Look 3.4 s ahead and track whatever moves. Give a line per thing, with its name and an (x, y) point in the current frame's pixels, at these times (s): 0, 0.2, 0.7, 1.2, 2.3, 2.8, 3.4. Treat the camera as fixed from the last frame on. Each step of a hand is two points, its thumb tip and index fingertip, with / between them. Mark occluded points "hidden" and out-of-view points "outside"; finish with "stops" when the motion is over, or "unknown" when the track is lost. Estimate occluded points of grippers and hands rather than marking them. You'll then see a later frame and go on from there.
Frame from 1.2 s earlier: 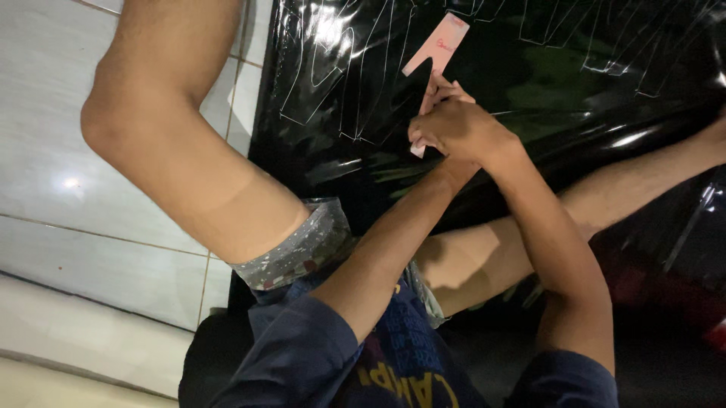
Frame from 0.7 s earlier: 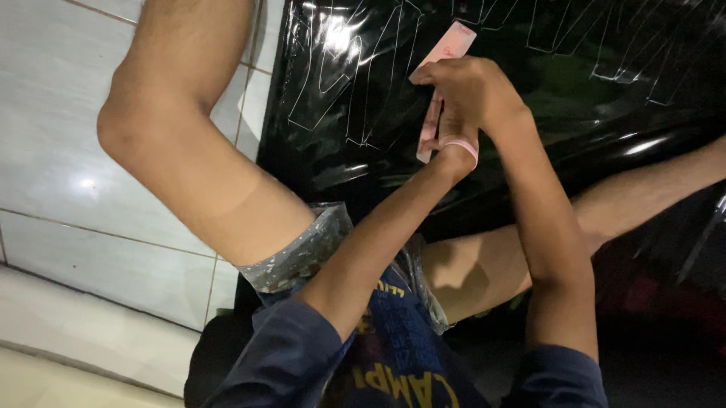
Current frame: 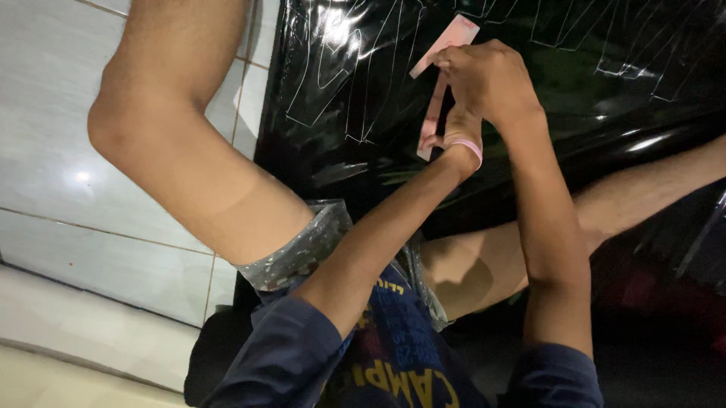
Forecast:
pink paper pattern template: (444, 57) (446, 59) (444, 56) (444, 52) (436, 61) (437, 59) (421, 54)
dark marking pen: hidden hidden hidden hidden (434, 146) (423, 163) (478, 163)
left hand: (421, 142)/(462, 109) (424, 143)/(462, 114) (426, 139)/(459, 113) (427, 124)/(460, 96) (426, 113)/(440, 65) (420, 124)/(438, 64) (409, 105)/(422, 89)
right hand: (446, 73)/(441, 63) (438, 96)/(424, 79) (439, 85)/(423, 74) (458, 76)/(440, 61) (447, 164)/(437, 144) (438, 179)/(429, 170) (489, 173)/(483, 165)

